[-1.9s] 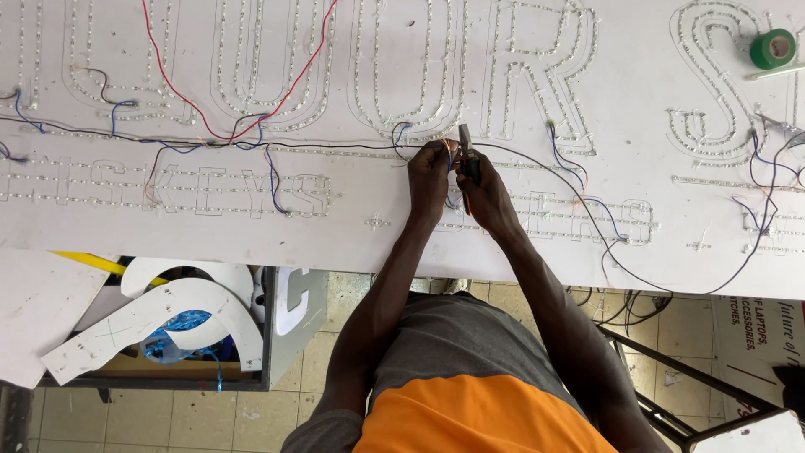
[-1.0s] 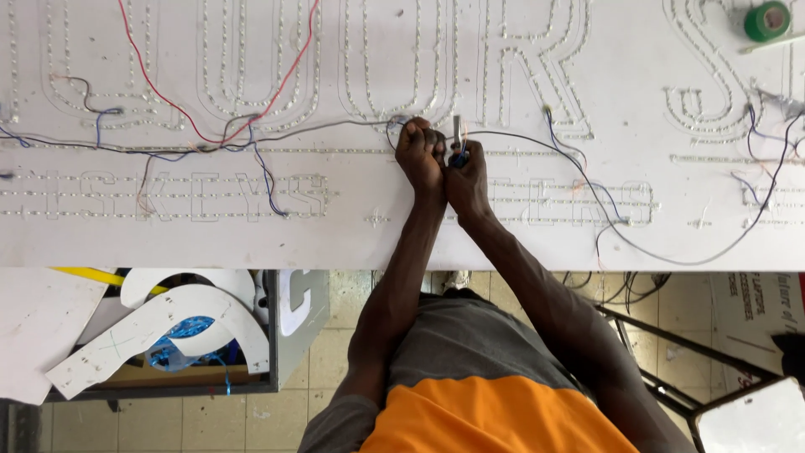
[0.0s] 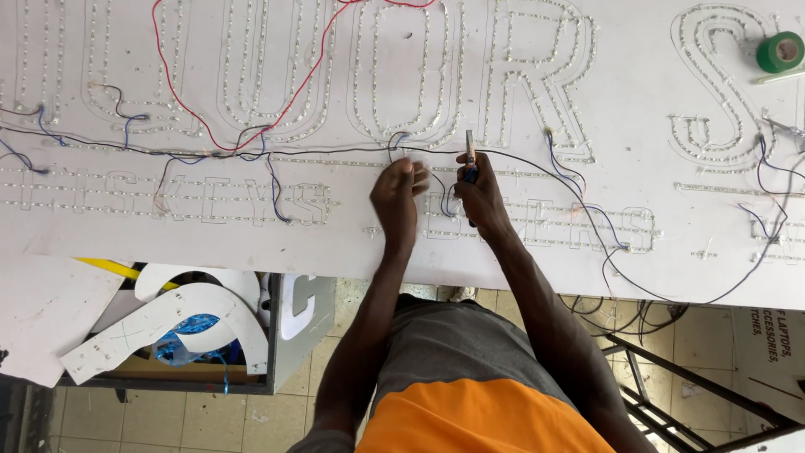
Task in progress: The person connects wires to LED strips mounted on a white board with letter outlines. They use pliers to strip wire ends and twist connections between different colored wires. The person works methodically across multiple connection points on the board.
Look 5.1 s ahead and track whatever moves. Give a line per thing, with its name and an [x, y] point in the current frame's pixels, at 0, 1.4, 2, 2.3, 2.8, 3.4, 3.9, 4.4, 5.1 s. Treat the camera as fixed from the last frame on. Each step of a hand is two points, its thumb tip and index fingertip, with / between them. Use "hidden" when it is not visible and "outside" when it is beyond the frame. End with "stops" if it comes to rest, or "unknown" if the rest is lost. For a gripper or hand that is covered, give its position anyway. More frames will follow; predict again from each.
orange and black pliers: [470, 169] [499, 221] stops
left hand: [409, 161]/[411, 159] [441, 160]/[447, 161] [441, 171]/[446, 166] [444, 169]/[450, 161] [448, 169]/[451, 159] [450, 162]/[454, 150] [447, 163]/[455, 161] [447, 157]/[453, 160] [444, 173]/[454, 174]
right hand: [455, 193]/[457, 162] [442, 184]/[440, 172] [458, 164]/[454, 157] [459, 151]/[454, 147] [455, 148]/[451, 145] [454, 146]/[456, 147] [462, 137]/[459, 133] [452, 163]/[457, 167] [465, 160]/[458, 163]

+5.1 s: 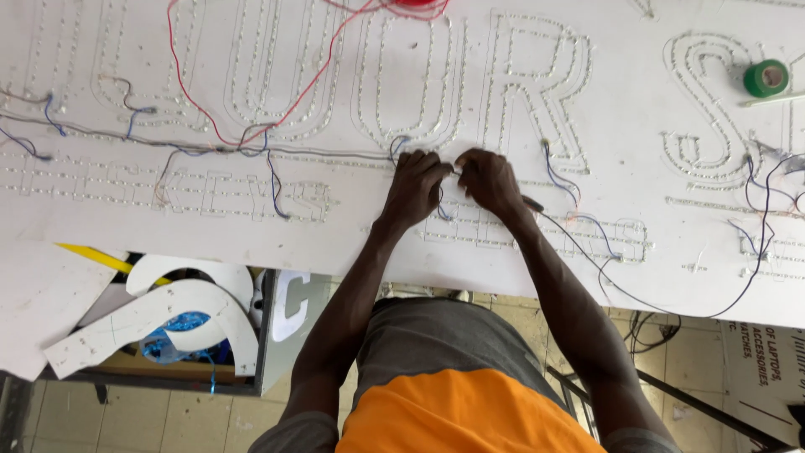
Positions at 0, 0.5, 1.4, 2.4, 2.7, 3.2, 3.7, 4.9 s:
right hand: [464, 163]/[457, 166] [452, 174]/[451, 176] [453, 178]/[453, 176] [457, 172]/[448, 166] [462, 170]/[454, 172] [467, 171]/[454, 179] [456, 173]/[455, 181] [453, 178]/[456, 186]

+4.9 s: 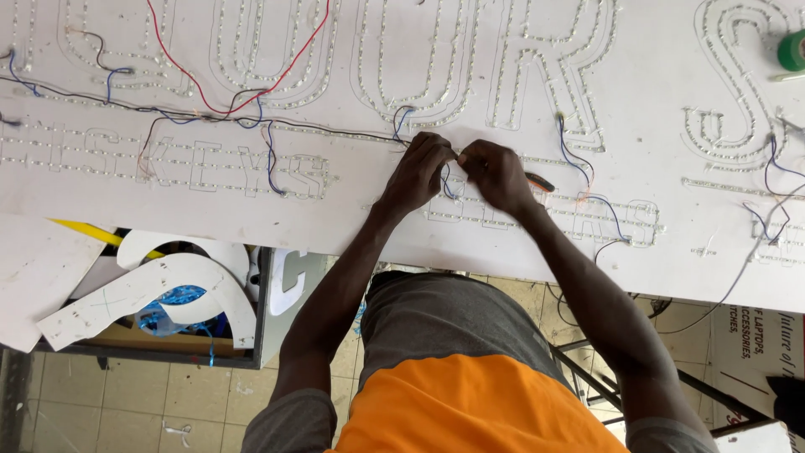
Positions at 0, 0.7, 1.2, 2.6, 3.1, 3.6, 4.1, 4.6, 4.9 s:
orange and black pliers: [536, 184] [536, 184] [536, 184] [548, 193] [722, 228] [693, 253] [757, 221] [732, 200] [716, 194]
long black wire: [455, 156] [456, 156] [455, 161] [474, 146] [533, 144] [558, 156] [595, 174] [586, 176] [584, 173]
left hand: [447, 156]/[455, 163] [446, 152]/[456, 159] [448, 162]/[454, 169] [460, 157]/[468, 139] [548, 156]/[530, 144] [556, 152]/[561, 150] [564, 159]/[587, 167] [552, 161]/[569, 165] [559, 161]/[565, 161]
right hand: [461, 155]/[463, 164] [461, 159]/[455, 173] [460, 166]/[471, 170] [501, 214]/[508, 172] [669, 223]/[638, 189] [615, 257]/[610, 220] [662, 202]/[658, 186] [651, 186]/[653, 175] [644, 187]/[646, 174]

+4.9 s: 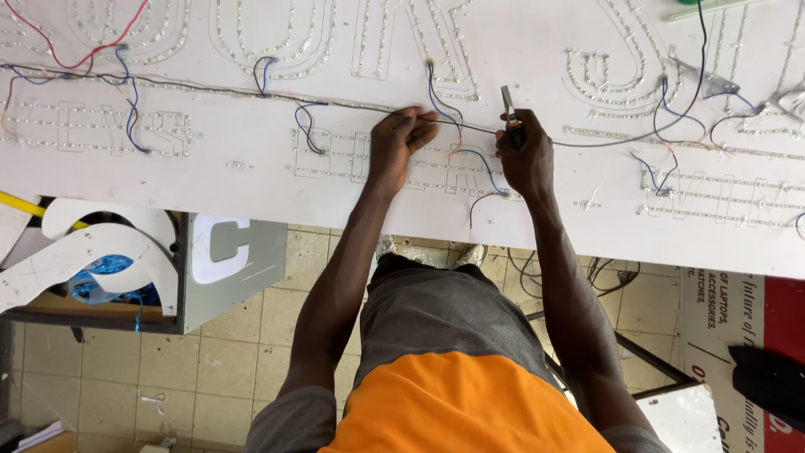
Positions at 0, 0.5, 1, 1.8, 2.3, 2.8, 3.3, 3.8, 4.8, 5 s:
orange and black pliers: [512, 126] [519, 134] [455, 168] [445, 155] [450, 151] [453, 150] [453, 148] [455, 150] [444, 136] [439, 136]
long black wire: [440, 121] [448, 118] [445, 112] [436, 118] [435, 114] [437, 114] [429, 111] [435, 116] [424, 109] [423, 111]
short blue lead wire: [433, 96] [433, 96] [433, 96] [433, 96] [433, 96] [433, 96] [413, 84] [418, 87] [415, 84] [414, 80]
left hand: [412, 108]/[422, 109] [433, 111]/[439, 111] [437, 106]/[442, 103] [439, 116]/[442, 110] [422, 119]/[429, 116] [426, 147]/[426, 143] [414, 118]/[412, 122] [425, 112]/[429, 114] [404, 108]/[403, 102] [386, 105]/[400, 94]
right hand: [500, 133]/[502, 119] [505, 152]/[510, 129] [450, 171]/[442, 156] [436, 146]/[434, 147] [441, 144]/[438, 137] [444, 142]/[440, 135] [444, 142]/[441, 136] [444, 149]/[441, 138] [429, 144]/[431, 128] [424, 160]/[428, 136]

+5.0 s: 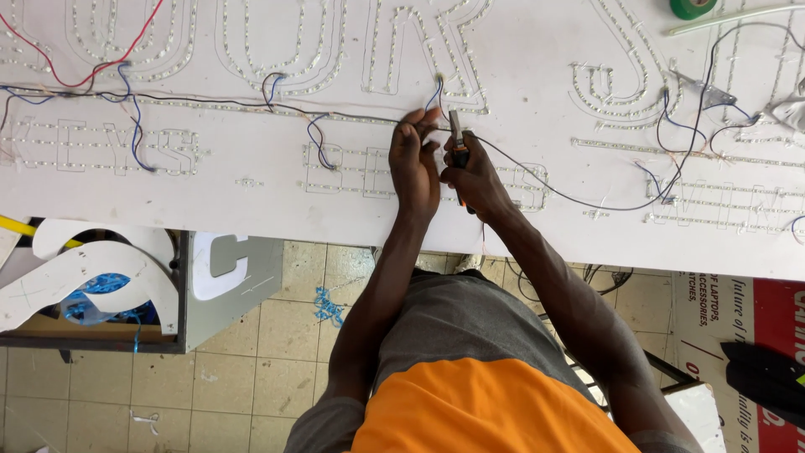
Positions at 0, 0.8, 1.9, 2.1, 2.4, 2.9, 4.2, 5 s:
orange and black pliers: [459, 154] [460, 147] [540, 144] [560, 162] [545, 165] stops
long black wire: [441, 128] [445, 125] [447, 106] [454, 118] [450, 126] [447, 139] stops
left hand: [407, 124]/[420, 113] [396, 112]/[408, 106] [443, 122]/[445, 112] [444, 126]/[450, 125] [442, 129]/[448, 130] [444, 144]/[450, 144] [440, 143]/[445, 143] [442, 152]/[447, 145]
right hand: [441, 176]/[445, 152] [443, 163]/[447, 139] [527, 161]/[543, 135] [492, 151]/[499, 136] [461, 160]/[457, 165] [450, 193]/[447, 197] [440, 164]/[452, 143] [460, 136]/[456, 140]

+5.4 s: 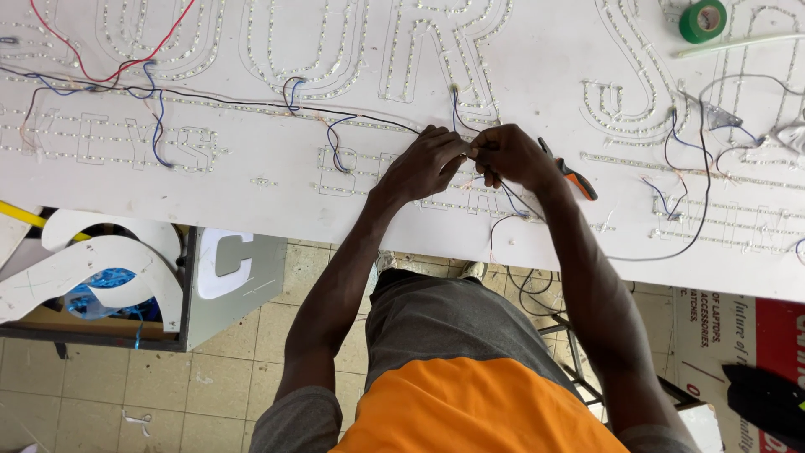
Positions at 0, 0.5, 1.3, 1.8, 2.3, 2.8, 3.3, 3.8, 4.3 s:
long black wire: [469, 151] [463, 149] [464, 149] [457, 145] stops
left hand: [464, 157]/[468, 161] [454, 151]/[457, 154] [463, 155]/[462, 158] [454, 147]/[453, 155] [448, 144]/[454, 147] stops
right hand: [477, 158]/[471, 157] [461, 185]/[462, 154] [470, 145]/[468, 148] [465, 151]/[455, 140] [465, 151]/[453, 153] [456, 144]/[453, 146] [455, 153]/[456, 146] [461, 176]/[461, 139] [484, 126]/[480, 137]

